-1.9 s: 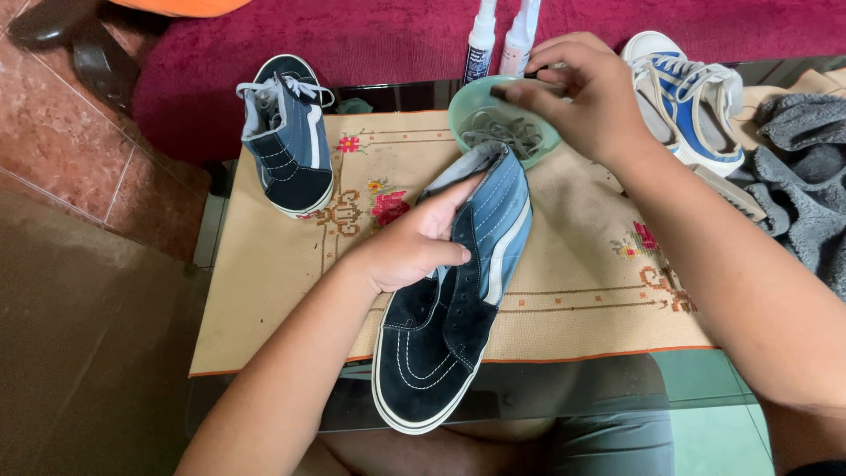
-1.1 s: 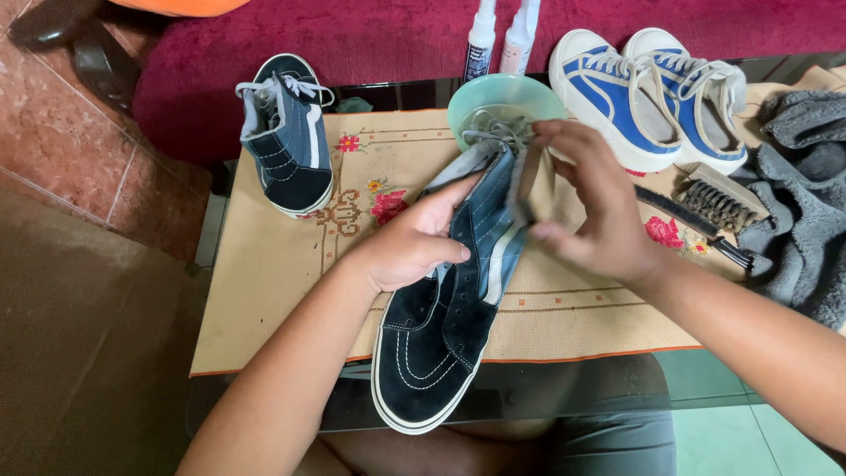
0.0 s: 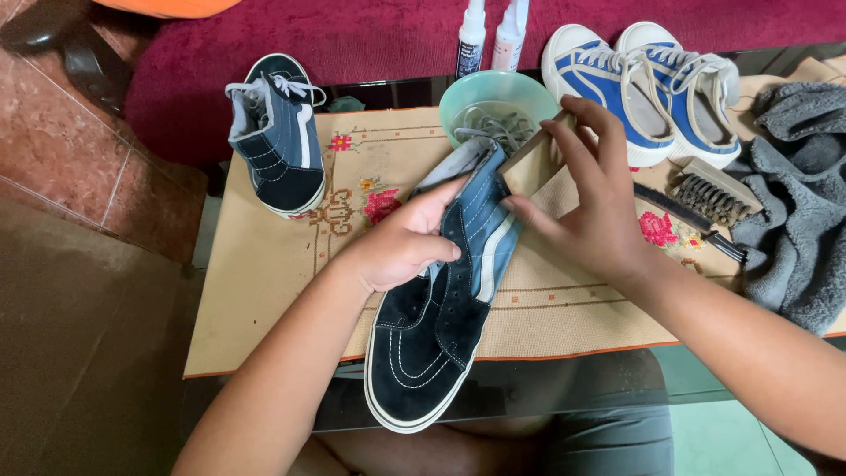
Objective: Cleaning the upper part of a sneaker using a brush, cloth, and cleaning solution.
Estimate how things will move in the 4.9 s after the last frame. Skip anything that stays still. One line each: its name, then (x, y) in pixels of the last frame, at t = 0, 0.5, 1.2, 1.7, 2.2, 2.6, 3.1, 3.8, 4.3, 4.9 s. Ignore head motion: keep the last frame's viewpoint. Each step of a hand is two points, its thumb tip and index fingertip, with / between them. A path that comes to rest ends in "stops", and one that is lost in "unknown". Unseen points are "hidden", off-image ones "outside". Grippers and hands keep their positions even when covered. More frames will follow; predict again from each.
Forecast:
wooden block brush with white bristles: (535, 161) (511, 207) (528, 163) (490, 218) (500, 182) (498, 181) (509, 169) (518, 163) (514, 169) (494, 220)
right hand: (502, 205)/(539, 127) (489, 248)/(506, 163) (495, 219)/(525, 133) (477, 264)/(486, 187) (486, 242)/(501, 172) (484, 243)/(497, 172) (495, 224)/(508, 154) (491, 214)/(511, 142) (495, 219)/(510, 151) (482, 260)/(481, 212)

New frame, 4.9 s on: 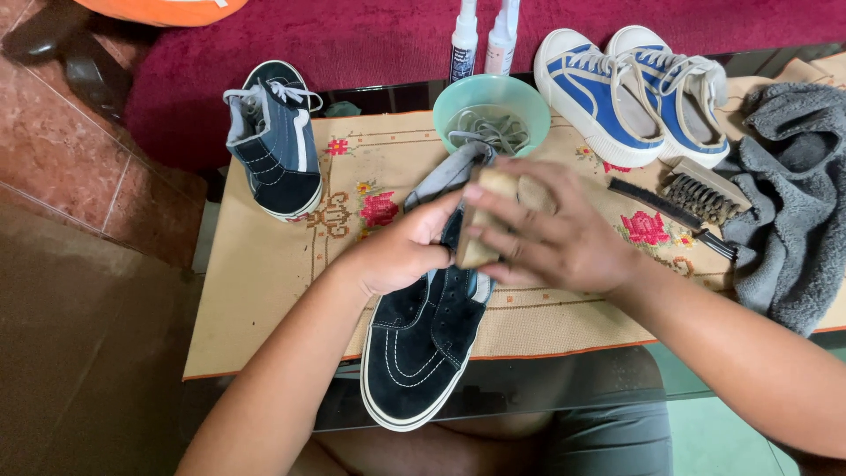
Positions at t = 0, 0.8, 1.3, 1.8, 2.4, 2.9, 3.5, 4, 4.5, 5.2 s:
wooden block brush with white bristles: (488, 218) (480, 225) (505, 180) (495, 192) (508, 184) (556, 163) (596, 219) (594, 228) stops
gray fluffy towel: (788, 204) (788, 204) (788, 204) (788, 204) (788, 204) (788, 204) (788, 204) (776, 188) (797, 156) (602, 217)
left hand: (456, 262)/(491, 184) (460, 257)/(494, 177) (455, 264)/(484, 179) (453, 266)/(486, 176) (455, 266)/(490, 178) (453, 262)/(482, 176) (455, 262)/(481, 170) (460, 260)/(482, 170) (460, 253)/(481, 166) (462, 255)/(486, 173)
right hand: (478, 260)/(476, 212) (473, 272)/(475, 225) (486, 232)/(503, 169) (482, 232)/(501, 166) (486, 226)/(503, 166) (532, 170)/(550, 120) (602, 163)/(588, 180) (766, 149)/outside (833, 108)/(838, 92) (502, 220)/(508, 174)

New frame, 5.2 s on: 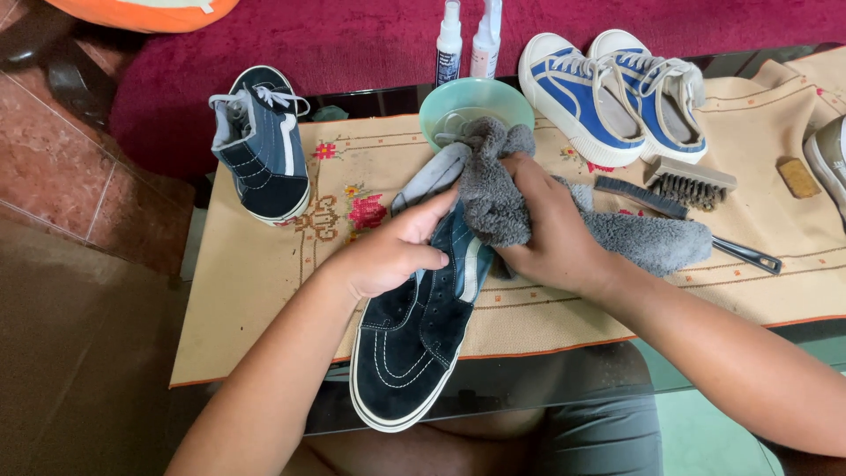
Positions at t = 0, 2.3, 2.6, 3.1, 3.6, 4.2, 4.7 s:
wooden block brush with white bristles: (571, 225) (571, 225) (571, 225) (558, 228) (564, 169) (484, 101) (449, 122)
gray fluffy towel: (562, 209) (689, 241) (679, 238) (700, 222) stops
left hand: (448, 256)/(470, 175) (444, 218)/(461, 170) (447, 216)/(464, 171) (445, 191)/(463, 184) (439, 186)/(453, 178) (441, 186)/(457, 183) (443, 187)/(458, 184)
right hand: (486, 220)/(490, 175) (652, 184)/(661, 198) (667, 191)/(629, 171) (539, 234)/(557, 187) (538, 177)/(542, 151) (462, 67)/(472, 59) (463, 135)/(447, 113)

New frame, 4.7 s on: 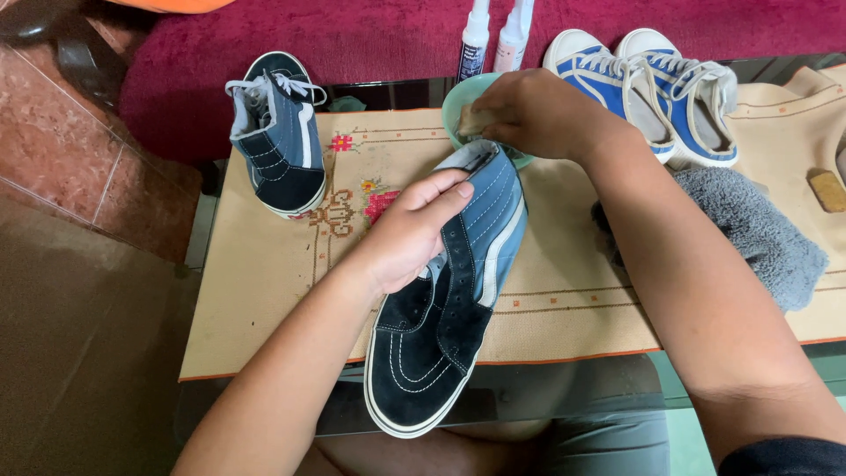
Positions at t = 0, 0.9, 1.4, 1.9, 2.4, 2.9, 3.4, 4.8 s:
wooden block brush with white bristles: (478, 119) (508, 102) (525, 40) (544, 28) (529, 39) (524, 50) (543, 26) (511, 236)
left hand: (469, 186)/(483, 184) (471, 188)/(484, 183) (474, 191)/(487, 187) (474, 190)/(487, 188) (477, 191)/(487, 190) (481, 197)/(492, 191) (487, 216)/(505, 197) (471, 199)/(475, 180)
right hand: (488, 132)/(472, 109) (502, 104)/(530, 95) (507, 57)/(537, 14) (526, 38)/(561, 1) (516, 56)/(536, 16) (508, 68)/(530, 22) (532, 31)/outside (500, 250)/(503, 247)

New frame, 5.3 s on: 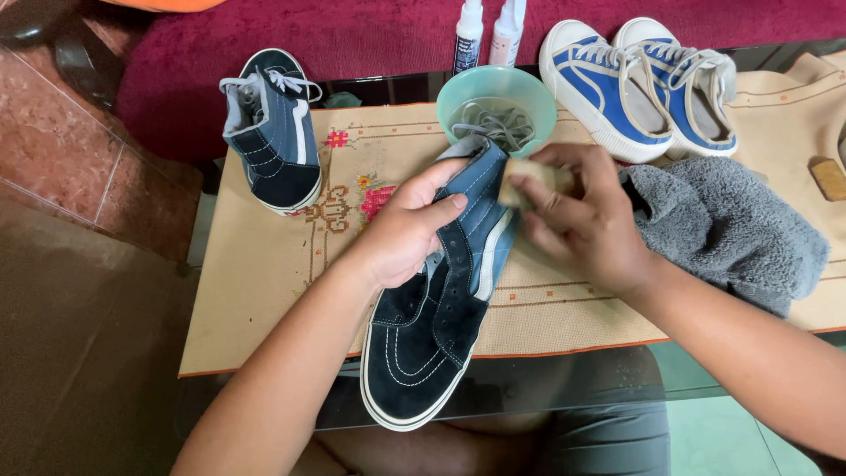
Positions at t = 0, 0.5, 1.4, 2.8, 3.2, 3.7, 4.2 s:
wooden block brush with white bristles: (534, 184) (539, 174) (535, 202) (530, 201) (537, 189) (519, 211) (545, 175)
right hand: (521, 210)/(514, 184) (525, 202)/(524, 183) (525, 219)/(513, 193) (522, 219)/(510, 197) (525, 214)/(513, 185) (516, 233)/(522, 226) (532, 207)/(517, 173)

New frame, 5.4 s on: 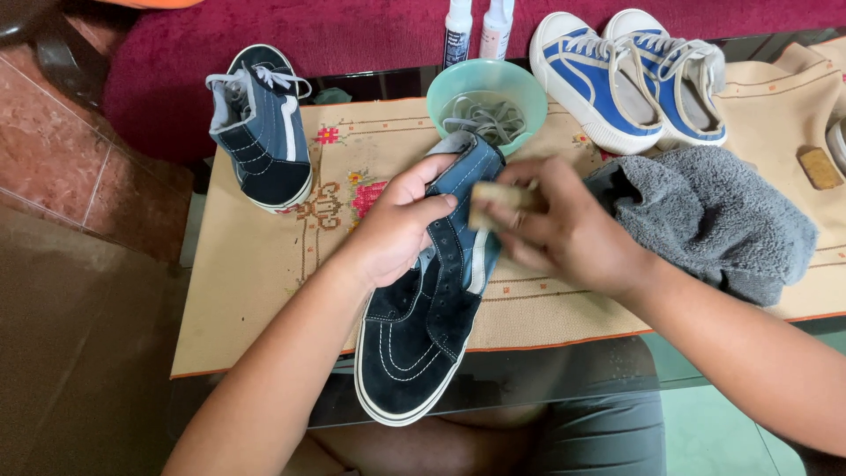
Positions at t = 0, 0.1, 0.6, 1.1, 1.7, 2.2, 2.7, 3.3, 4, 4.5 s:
wooden block brush with white bristles: (505, 206) (490, 240) (505, 188) (497, 210) (495, 209) (503, 206) (493, 226) (512, 186) (523, 186) (521, 194)
right hand: (503, 224)/(503, 190) (487, 241)/(487, 224) (480, 207)/(478, 216) (478, 218)/(477, 230) (480, 236)/(472, 202) (495, 227)/(492, 189) (492, 231)/(489, 196) (488, 210)/(486, 194) (511, 213)/(500, 193) (512, 219)/(500, 195)

